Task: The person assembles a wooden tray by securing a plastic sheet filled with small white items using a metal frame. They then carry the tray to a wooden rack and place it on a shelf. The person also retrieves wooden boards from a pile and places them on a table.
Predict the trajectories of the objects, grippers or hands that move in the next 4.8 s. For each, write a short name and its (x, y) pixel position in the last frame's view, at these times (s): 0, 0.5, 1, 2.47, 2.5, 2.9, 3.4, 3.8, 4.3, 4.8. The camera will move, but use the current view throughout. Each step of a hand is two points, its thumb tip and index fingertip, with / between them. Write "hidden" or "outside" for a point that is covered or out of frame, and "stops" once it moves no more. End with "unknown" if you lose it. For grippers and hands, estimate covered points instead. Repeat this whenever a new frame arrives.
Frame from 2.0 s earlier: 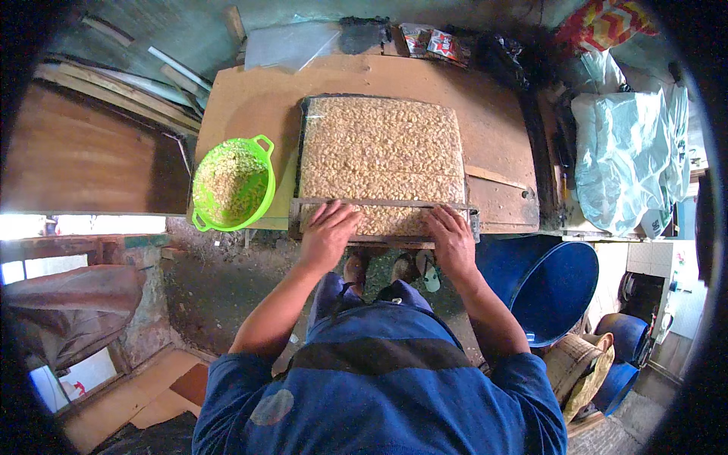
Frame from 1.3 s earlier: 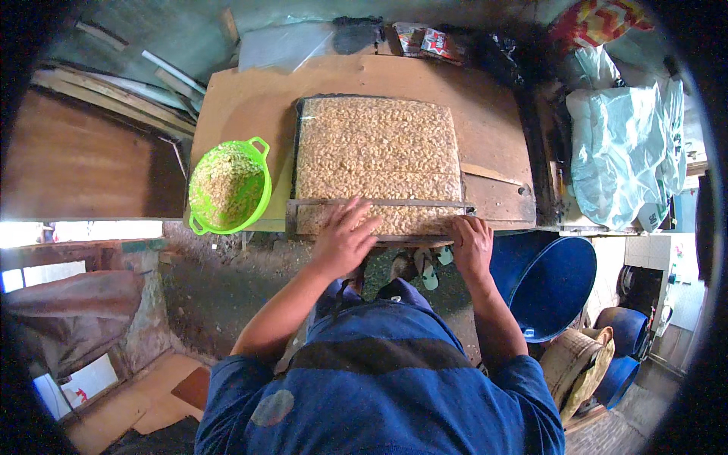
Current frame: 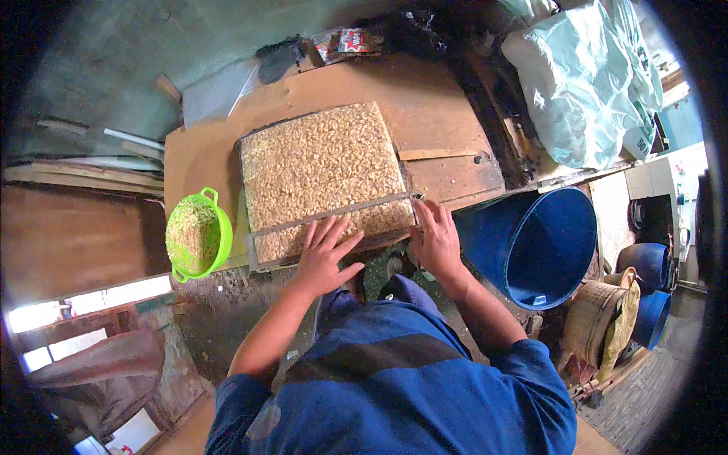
small dark pointed tool: hidden hidden hidden hidden hidden hidden hidden (529, 176) (500, 194) (463, 216)
left hand: (361, 264)/(363, 233) (394, 250)/(386, 231) (392, 238)/(392, 202) (337, 263)/(336, 238) (336, 263)/(335, 239) (334, 267)/(330, 242) stops
right hand: (415, 228)/(415, 210) (416, 221)/(410, 206) (415, 224)/(413, 211) (366, 258)/(358, 240) (365, 265)/(359, 245) (422, 310)/(409, 294) (532, 176)/(537, 174) (532, 177)/(533, 177) (499, 212)/(503, 211) (466, 218)/(470, 220)

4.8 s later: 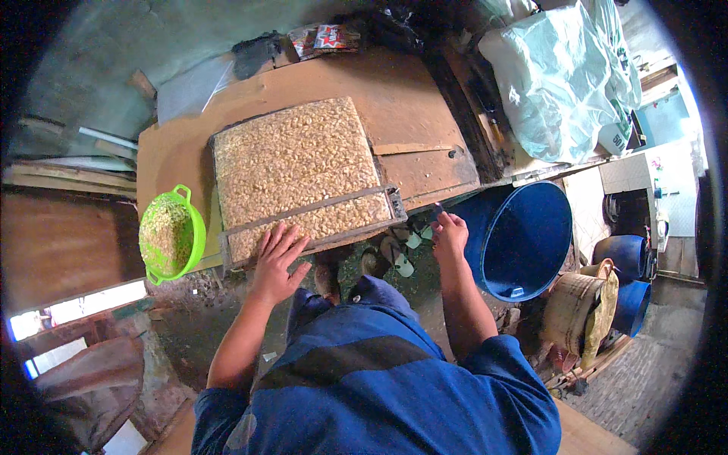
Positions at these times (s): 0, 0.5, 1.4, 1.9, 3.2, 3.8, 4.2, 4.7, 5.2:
small dark pointed tool: (439, 210) (440, 232) (311, 230) (335, 234) (403, 220) (384, 214) (402, 216) (367, 216) (365, 220)
left hand: (308, 263)/(306, 238) (311, 270)/(309, 241) (305, 272)/(305, 239) (308, 269)/(302, 234) (374, 253)/(374, 222) (367, 257)/(371, 225) (382, 248)/(379, 211) (357, 264)/(355, 233) (339, 267)/(333, 236)
right hand: (442, 212)/(446, 214) (437, 235)/(437, 232) (318, 239)/(318, 229) (343, 240)/(344, 233) (408, 229)/(410, 223) (390, 224)/(391, 216) (406, 221)/(408, 217) (376, 225)/(376, 217) (373, 226)/(375, 220)

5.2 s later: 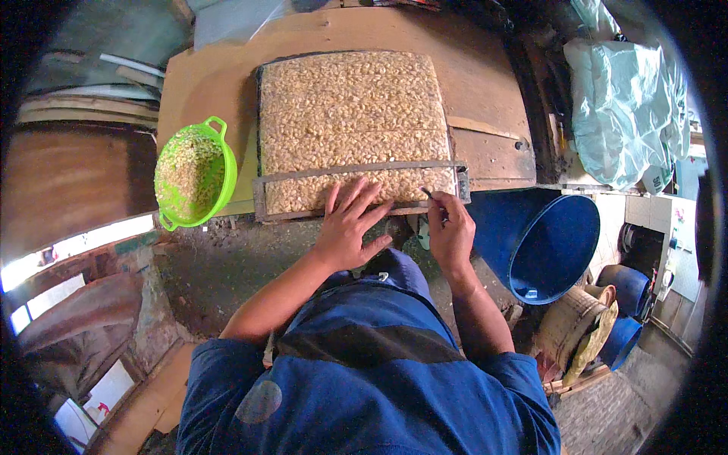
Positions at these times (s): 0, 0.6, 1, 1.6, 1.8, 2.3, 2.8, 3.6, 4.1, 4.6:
rectangular metal frame: (361, 190) (358, 190) (355, 190) (351, 191) (352, 190) (347, 191) (347, 191) (344, 191) (339, 191) (334, 190)
small dark pointed tool: (428, 193) (407, 190) (401, 194) (347, 194) (351, 193) (332, 195) (310, 195) (306, 195) (286, 200) (314, 202)
left hand: (391, 239)/(389, 204) (382, 238)/(383, 205) (340, 237)/(339, 204) (336, 239)/(336, 207) (321, 240)/(319, 211) (313, 240)/(313, 209) (315, 240)/(314, 206) (298, 242)/(294, 215) (299, 243)/(294, 212) (298, 245)/(289, 213)
right hand: (435, 202)/(438, 196) (417, 202)/(418, 195) (408, 203)/(411, 197) (358, 203)/(359, 197) (360, 203)/(361, 196) (341, 204)/(342, 198) (319, 204)/(321, 198) (318, 203)/(317, 194) (298, 208)/(295, 201) (325, 208)/(324, 200)

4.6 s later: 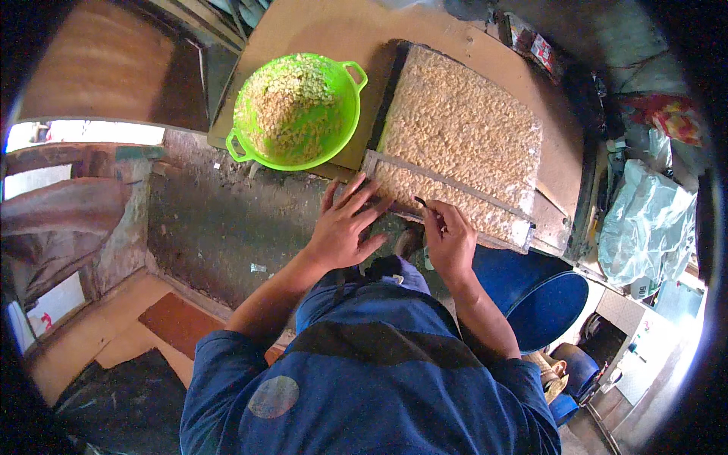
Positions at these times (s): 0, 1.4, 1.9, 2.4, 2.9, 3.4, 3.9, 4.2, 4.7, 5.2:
rectangular metal frame: (448, 201) (437, 196) (436, 196) (447, 201) (455, 206) stops
small dark pointed tool: (421, 202) (407, 177) (415, 217) (465, 227) (523, 230) (531, 242) (536, 266) (540, 267) (547, 260) (573, 253)
left hand: (385, 237)/(390, 202) (396, 233)/(393, 196) (379, 223)/(377, 187) (404, 232)/(402, 196) (456, 254)/(462, 217) (464, 255)/(471, 219) (502, 251)/(510, 216) (495, 248)/(506, 216) (466, 242)/(477, 208) unknown
right hand: (430, 213)/(432, 205) (418, 188)/(418, 180) (425, 229)/(427, 219) (471, 237)/(477, 232) (525, 241)/(529, 237) (534, 252)/(537, 248) (537, 276)/(541, 272) (540, 278)/(544, 274) (548, 269)/(549, 265) (574, 260)/(574, 258)

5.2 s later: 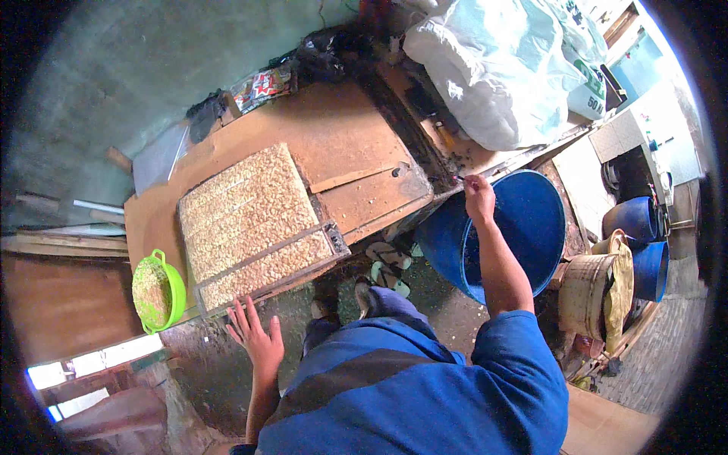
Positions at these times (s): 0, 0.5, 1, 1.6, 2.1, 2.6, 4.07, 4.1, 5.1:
rectangular metal frame: (273, 270) (273, 270) (273, 270) (273, 270) (273, 270) (273, 270) (268, 271) (267, 271) (283, 307)
flat wooden stick: (353, 176) (353, 176) (353, 176) (353, 174) (417, 127) (397, 137) (403, 133) stops
right hand: (467, 181)/(468, 179) (464, 172)/(465, 170) (421, 198)/(422, 192) (362, 182)/(353, 172) (415, 126)/(416, 125) (401, 133)/(404, 134) (359, 232)/(359, 220) (360, 232)/(360, 220) (373, 272)/(372, 260)

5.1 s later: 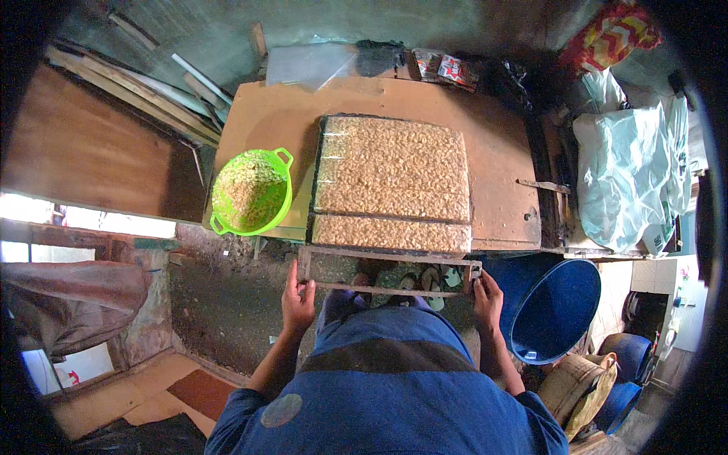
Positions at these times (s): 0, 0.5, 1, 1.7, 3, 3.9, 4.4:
rectangular metal frame: (389, 273) (389, 265) (388, 264) (390, 258) (386, 267) (477, 241) (476, 199)
left hand: (312, 283)/(296, 263) (311, 276)/(295, 255) (313, 271)/(298, 250) (319, 230)/(310, 226) (312, 255)/(294, 246) (381, 261)/(357, 229) (316, 309)/(310, 302)
right hand: (478, 281)/(478, 270) (478, 271)/(479, 261) (465, 270)/(478, 258) (468, 268)/(480, 258) (471, 269)/(481, 264) (503, 265)/(507, 255) (489, 202)/(491, 204)

